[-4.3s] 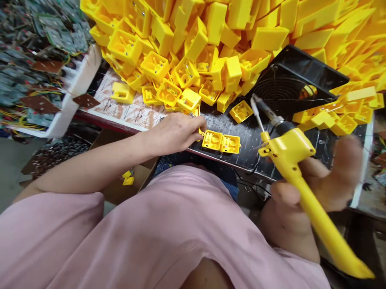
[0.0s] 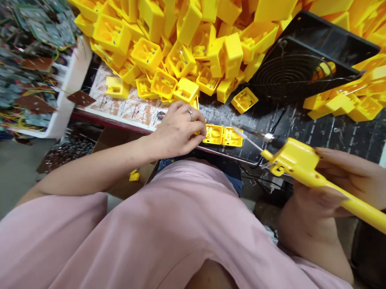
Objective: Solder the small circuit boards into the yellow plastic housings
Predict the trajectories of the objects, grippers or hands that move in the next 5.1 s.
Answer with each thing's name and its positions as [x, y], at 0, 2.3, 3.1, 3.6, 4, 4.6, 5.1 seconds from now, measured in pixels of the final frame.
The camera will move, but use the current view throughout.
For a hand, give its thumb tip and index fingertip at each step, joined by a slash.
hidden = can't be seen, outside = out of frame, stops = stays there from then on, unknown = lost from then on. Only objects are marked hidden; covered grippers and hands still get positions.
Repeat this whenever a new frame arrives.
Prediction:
yellow soldering gun: hidden hidden [247, 130] [264, 125] [217, 119] [269, 120] [294, 119]
yellow plastic housing: [213, 134] [213, 135] [210, 126] [208, 120] [205, 121] [209, 130] [209, 129]
yellow plastic housing: [233, 137] [233, 137] [221, 134] [234, 132] [240, 127] [236, 134] [228, 136]
yellow plastic housing: [186, 91] [186, 91] [188, 100] [202, 100] [180, 123] [194, 126] [188, 122]
left hand: [203, 131]/[201, 136] [199, 144]/[214, 130] [165, 103]/[181, 95] [199, 112]/[209, 106] [176, 120]/[181, 111] [193, 135]/[208, 113] [205, 138]/[216, 120]

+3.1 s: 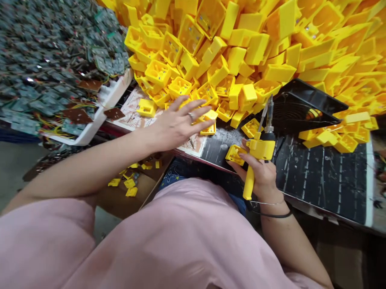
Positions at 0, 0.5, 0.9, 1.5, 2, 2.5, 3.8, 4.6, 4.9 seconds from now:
yellow soldering gun: [258, 153] [273, 150] [232, 142] [277, 146] [298, 147] [285, 139] outside hidden hidden
yellow plastic housing: [235, 154] [247, 153] [253, 150] [250, 155] [244, 156] stops
yellow plastic housing: [252, 128] [252, 128] [252, 128] [252, 128] [252, 128] [258, 138] [261, 164] stops
yellow plastic housing: [207, 124] [221, 125] [198, 142] [209, 145] [204, 141] [199, 137] hidden [210, 141] [214, 144]
left hand: [190, 125]/[203, 119] [220, 135]/[227, 130] [197, 139]/[200, 132] [209, 153]/[223, 135] [219, 156]/[229, 141] [229, 156]/[236, 145] [232, 154]/[235, 146] [208, 148]/[219, 137] [206, 146]/[209, 136]
right hand: [231, 162]/[238, 156] [232, 158]/[248, 149] [220, 148]/[217, 145] [240, 165]/[249, 149] [255, 155]/[264, 146] [264, 153]/[256, 147] [312, 119]/[359, 112] unknown

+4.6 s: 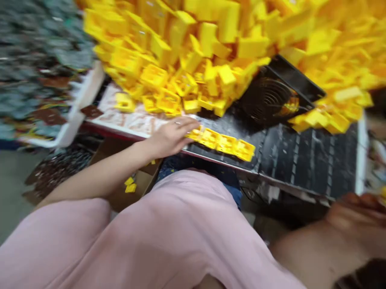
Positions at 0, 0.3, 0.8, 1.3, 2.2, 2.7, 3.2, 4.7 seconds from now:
yellow soldering gun: hidden hidden hidden hidden [232, 140] [235, 142] [295, 155] [255, 159]
small brown wired circuit board: hidden hidden hidden [194, 142] [195, 148] [178, 144] hidden hidden
left hand: [194, 140]/[205, 128] [191, 138]/[195, 128] [84, 95]/[85, 100] [190, 143]/[195, 138] [195, 136]/[202, 143] [191, 126]/[195, 134] [191, 124]/[192, 124] [193, 121]/[190, 125]

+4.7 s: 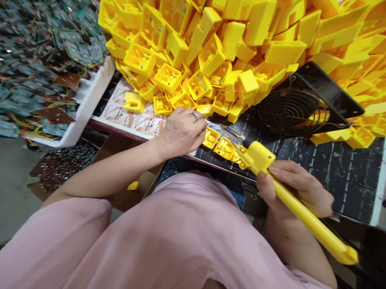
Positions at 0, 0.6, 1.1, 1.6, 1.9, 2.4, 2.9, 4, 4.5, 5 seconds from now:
yellow soldering gun: [271, 175] [270, 175] [267, 176] [253, 176] [249, 180] [249, 180] [255, 179] hidden hidden [281, 176]
left hand: [203, 126]/[199, 130] [200, 130]/[202, 123] [198, 130]/[195, 136] [200, 134]/[197, 135] [201, 135]/[196, 136] [201, 133]/[196, 136] [200, 134]/[196, 136] [205, 135]/[204, 136] [37, 77]/[45, 89] [133, 27]/[144, 51]
right hand: [251, 171]/[265, 173] [255, 170]/[291, 161] [255, 171]/[287, 163] [237, 177]/[250, 176] [234, 178]/[243, 181] [234, 178]/[242, 183] [243, 177]/[256, 167] unknown

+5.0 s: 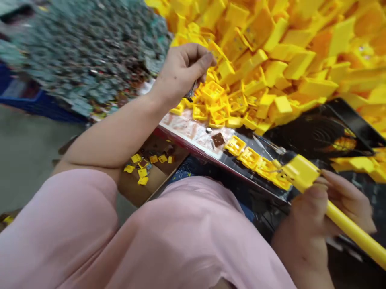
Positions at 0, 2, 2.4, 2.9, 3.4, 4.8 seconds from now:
yellow soldering gun: [311, 185] [314, 204] [316, 197] [313, 197] [314, 200] hidden
small green wired circuit board: [193, 90] hidden [235, 154] [236, 155] hidden hidden
left hand: [216, 57]/[212, 71] [241, 152]/[235, 152] [237, 123]/[232, 125] [241, 145]/[237, 146] [245, 147]/[240, 149] [242, 167]/[252, 154]
right hand: [306, 179]/[331, 173] [293, 196]/[318, 189] [297, 189]/[333, 186] [297, 192]/[328, 188] [295, 197]/[332, 191] unknown

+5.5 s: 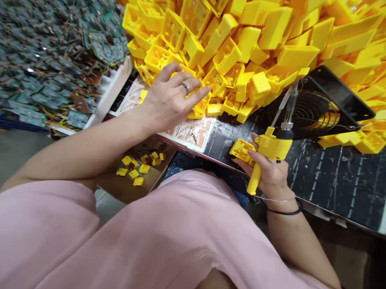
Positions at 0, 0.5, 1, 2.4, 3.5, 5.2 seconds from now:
yellow soldering gun: [270, 151] [255, 143] [237, 134] [254, 147] [227, 127] hidden
yellow plastic housing: [242, 150] [233, 147] [219, 141] hidden hidden hidden
green and brown wired circuit board: hidden hidden hidden [81, 91] [172, 131] hidden
yellow plastic housing: hidden [214, 140] [208, 133] [197, 139] stops
left hand: [200, 110]/[212, 97] [198, 123]/[199, 112] [197, 146]/[205, 125] [77, 94]/[78, 88] [159, 138]/[170, 138] [192, 130]/[191, 134]
right hand: [237, 157]/[245, 152] [229, 156]/[235, 146] [219, 149]/[218, 139] [232, 153]/[233, 152] [205, 145]/[205, 135] unknown

